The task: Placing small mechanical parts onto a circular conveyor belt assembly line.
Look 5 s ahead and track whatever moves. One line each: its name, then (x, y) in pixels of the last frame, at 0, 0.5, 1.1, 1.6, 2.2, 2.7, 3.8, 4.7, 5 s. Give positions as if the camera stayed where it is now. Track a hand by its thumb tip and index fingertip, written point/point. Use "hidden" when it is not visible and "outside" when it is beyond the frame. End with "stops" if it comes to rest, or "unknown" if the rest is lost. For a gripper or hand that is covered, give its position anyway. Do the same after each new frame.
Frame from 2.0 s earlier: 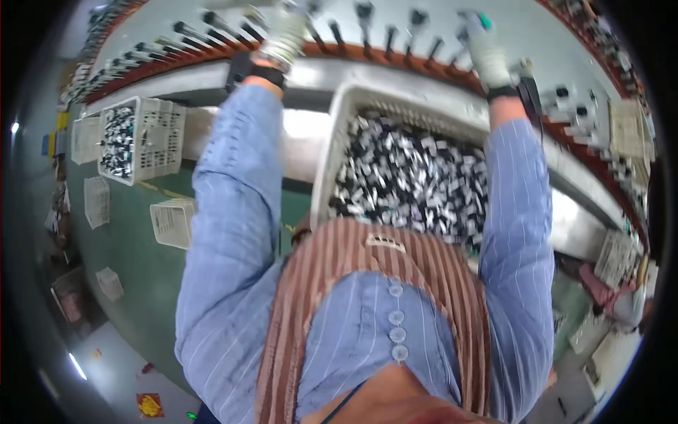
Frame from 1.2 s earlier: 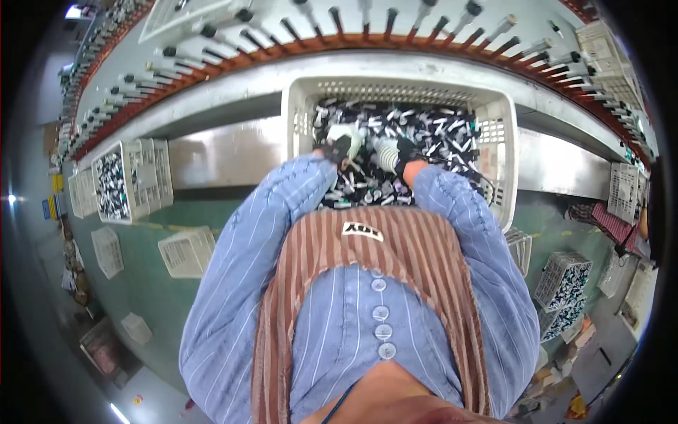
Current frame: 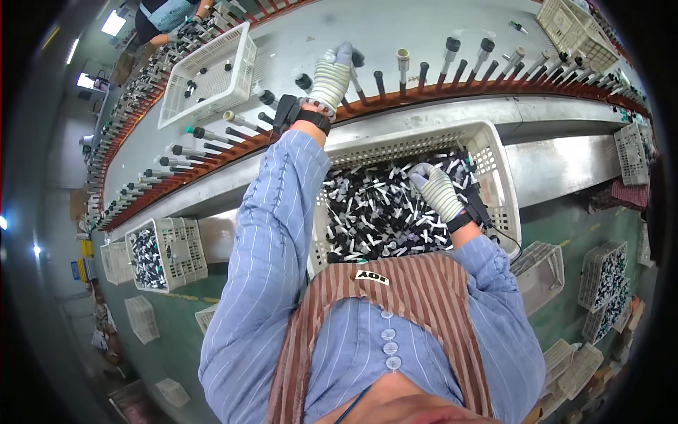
white plastic pump head: (351, 51) (309, 72) (246, 94) hidden hidden hidden hidden hidden hidden
white plastic pump head: (416, 173) (508, 69) hidden hidden hidden hidden hidden hidden hidden
white plastic pump head: hidden hidden hidden hidden hidden (387, 167) (372, 59) (286, 87) (254, 96)
white plastic pump head: hidden hidden hidden hidden hidden (402, 157) (413, 157) (489, 47) hidden
left hand: (348, 47)/(361, 61) (305, 64)/(316, 66) (239, 87)/(249, 84) (362, 172)/(368, 162) (388, 215)/(383, 214) (392, 178)/(386, 165) (370, 55)/(376, 56) (280, 76)/(289, 82) (254, 85)/(263, 87)
right hand: (412, 175)/(414, 175) (514, 67)/(501, 65) (434, 29)/(426, 32) (403, 175)/(408, 169) (401, 214)/(401, 202) (396, 162)/(393, 160) (417, 151)/(408, 161) (506, 28)/(486, 36) (441, 32)/(440, 45)

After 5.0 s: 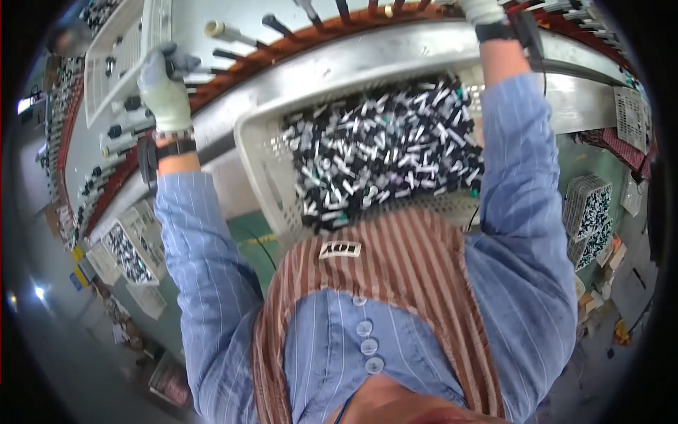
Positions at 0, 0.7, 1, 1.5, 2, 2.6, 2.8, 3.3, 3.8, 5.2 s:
white plastic pump head: hidden hidden hidden (352, 107) (360, 104) outside outside outside (186, 47) hidden
white plastic pump head: hidden hidden hidden (370, 104) (377, 101) (414, 88) (422, 86) outside outside hidden
left hand: (165, 47)/(179, 43) (351, 138)/(358, 133) (350, 159)/(351, 153) (352, 111)/(359, 100) (359, 101)/(382, 96) outside outside outside (177, 39)/(194, 31) (333, 137)/(331, 128)
right hand: outside (376, 148)/(371, 145) (372, 155)/(372, 148) (360, 109)/(357, 103) (381, 102)/(375, 96) (425, 79)/(410, 91) (436, 78)/(419, 88) unknown

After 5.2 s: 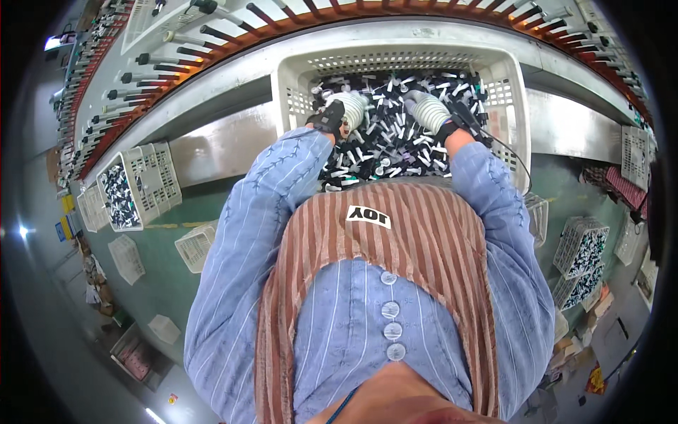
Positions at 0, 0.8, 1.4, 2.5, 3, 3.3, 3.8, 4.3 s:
white plastic pump head: hidden (370, 79) outside outside hidden hidden hidden hidden
white plastic pump head: hidden (386, 88) (422, 78) outside hidden hidden hidden hidden
left hand: (358, 113)/(357, 106) (377, 85)/(372, 85) outside outside (219, 7)/(212, 6) (376, 111)/(384, 109) (382, 137)/(376, 133) outside
right hand: (407, 101)/(406, 98) (381, 86)/(374, 88) (428, 70)/(416, 85) outside outside (413, 140)/(401, 132) (405, 104)/(406, 98) (437, 77)/(431, 87)

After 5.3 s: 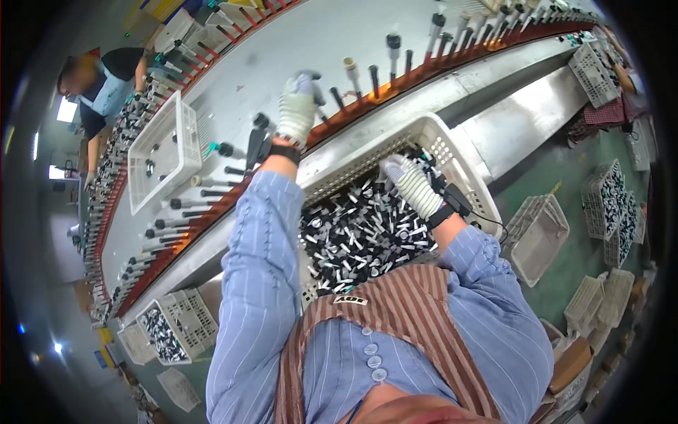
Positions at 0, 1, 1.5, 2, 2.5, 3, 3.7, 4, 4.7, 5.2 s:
white plastic pump head: (315, 83) (219, 140) hidden hidden hidden hidden hidden hidden hidden hidden
white plastic pump head: hidden hidden hidden hidden hidden hidden (332, 100) (320, 78) (279, 119) (242, 152)
white plastic pump head: hidden hidden hidden hidden hidden (369, 193) (386, 169) (387, 168) (402, 120) (382, 53)
left hand: (307, 78)/(319, 78) (210, 139)/(221, 133) (305, 203)/(305, 191) (345, 218)/(352, 217) (356, 224)/(355, 216) (376, 244)/(373, 236) (325, 97)/(335, 97) (311, 72)/(325, 75) (270, 112)/(282, 114) (242, 148)/(241, 142)
right hand: (383, 164)/(381, 172) (385, 11)/(374, 18) (409, 184)/(415, 168) (376, 225)/(368, 215) (377, 207)/(377, 198) (368, 191)/(365, 190) (383, 163)/(381, 164) (385, 163)/(383, 164) (406, 109)/(402, 112) (382, 43)/(377, 51)

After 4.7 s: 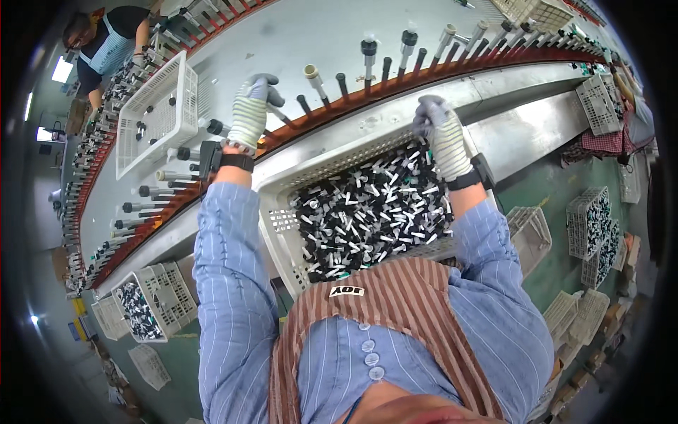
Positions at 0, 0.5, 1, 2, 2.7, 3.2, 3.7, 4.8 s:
white plastic pump head: (270, 87) (221, 124) hidden hidden hidden hidden hidden hidden
white plastic pump head: (421, 111) (409, 28) hidden hidden hidden hidden hidden hidden
white plastic pump head: hidden hidden hidden hidden hidden (339, 188) (265, 102) (185, 144)
white plastic pump head: hidden hidden hidden hidden outside (378, 183) (355, 199) (372, 29)
left hand: (260, 78)/(274, 80) (222, 119)/(221, 111) (267, 177)/(256, 173) (327, 202)/(337, 202) (320, 208)/(331, 204) (326, 207)/(335, 191) (271, 104)/(282, 109) (179, 138)/(193, 145)
right hand: (429, 100)/(421, 101) (413, 18)/(403, 24) (352, 38)/(355, 24) unknown

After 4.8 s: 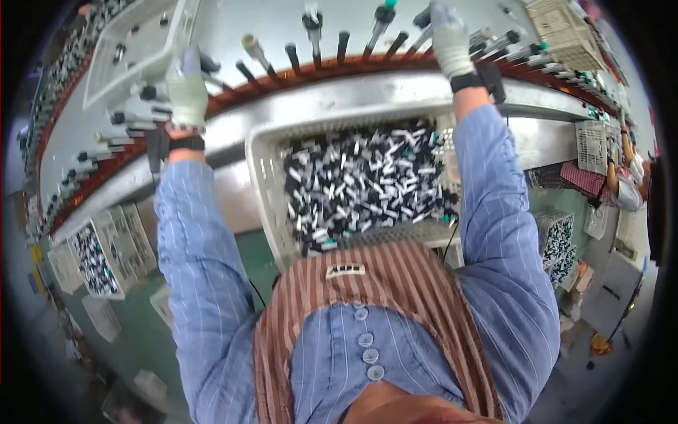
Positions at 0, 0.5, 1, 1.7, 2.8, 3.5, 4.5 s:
white plastic pump head: hidden hidden hidden (370, 157) (377, 10) (280, 26) hidden
white plastic pump head: hidden hidden hidden (501, 159) (510, 135) (511, 25) hidden
left hand: (198, 49)/(209, 61) (182, 101)/(163, 93) (339, 181)/(335, 176) (368, 168)/(367, 158) (381, 2)/(373, 23) (275, 16)/(282, 36) (340, 173)/(347, 165)
right hand: (432, 8)/(425, 13) (396, 90)/(393, 84) (357, 182)/(358, 179) (493, 154)/(495, 148) (520, 131)/(507, 130) (514, 14)/(500, 12) (380, 183)/(380, 173)

